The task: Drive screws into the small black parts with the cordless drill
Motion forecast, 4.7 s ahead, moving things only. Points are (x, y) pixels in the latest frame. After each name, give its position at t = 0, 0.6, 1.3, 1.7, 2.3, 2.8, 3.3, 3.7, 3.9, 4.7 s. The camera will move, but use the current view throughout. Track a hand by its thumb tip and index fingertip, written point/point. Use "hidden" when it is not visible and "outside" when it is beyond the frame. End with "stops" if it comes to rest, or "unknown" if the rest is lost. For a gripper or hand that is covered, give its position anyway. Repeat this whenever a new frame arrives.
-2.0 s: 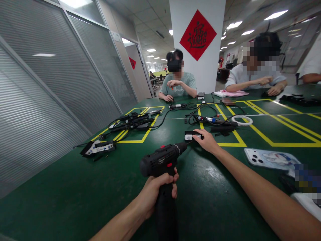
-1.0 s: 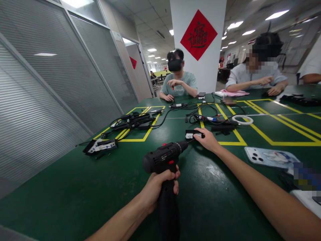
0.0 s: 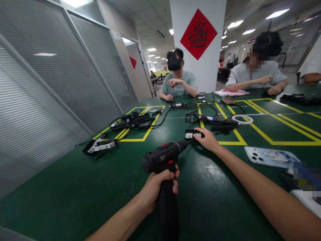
black cordless drill: (166, 171) (166, 171) (166, 170) (166, 170) (165, 171) (165, 170) (165, 170) (165, 170) (165, 170) (160, 179)
left hand: (174, 174)/(178, 169) (174, 173)/(178, 169) (173, 173)/(177, 169) (173, 173)/(177, 168) (173, 173)/(177, 169) (173, 173)/(177, 169) (173, 173)/(177, 169) (173, 173)/(178, 168) (173, 172)/(179, 168) (169, 190)/(173, 174)

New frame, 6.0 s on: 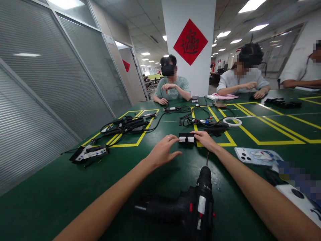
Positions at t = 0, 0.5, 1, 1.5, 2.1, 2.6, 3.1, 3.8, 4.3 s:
small black plastic part: (187, 138) (189, 139) (187, 138) (186, 139) (182, 139) (99, 166) (93, 174) (80, 191) (80, 191)
small white plate: (187, 139) (189, 139) (187, 140) (186, 140) (191, 128) (193, 134) (192, 136) (159, 149) hidden
left hand: (182, 155)/(184, 142) (188, 145)/(189, 137) (185, 143)/(184, 134) (186, 145)/(185, 134) (186, 144)/(182, 137) (105, 169)/(99, 165) unknown
right hand: (195, 136)/(190, 133) (195, 136)/(190, 133) (191, 124)/(187, 128) (189, 126)/(187, 130) (195, 128)/(193, 132) (198, 130)/(198, 135) (198, 131)/(197, 134) (190, 130)/(186, 136) (199, 132)/(197, 138)

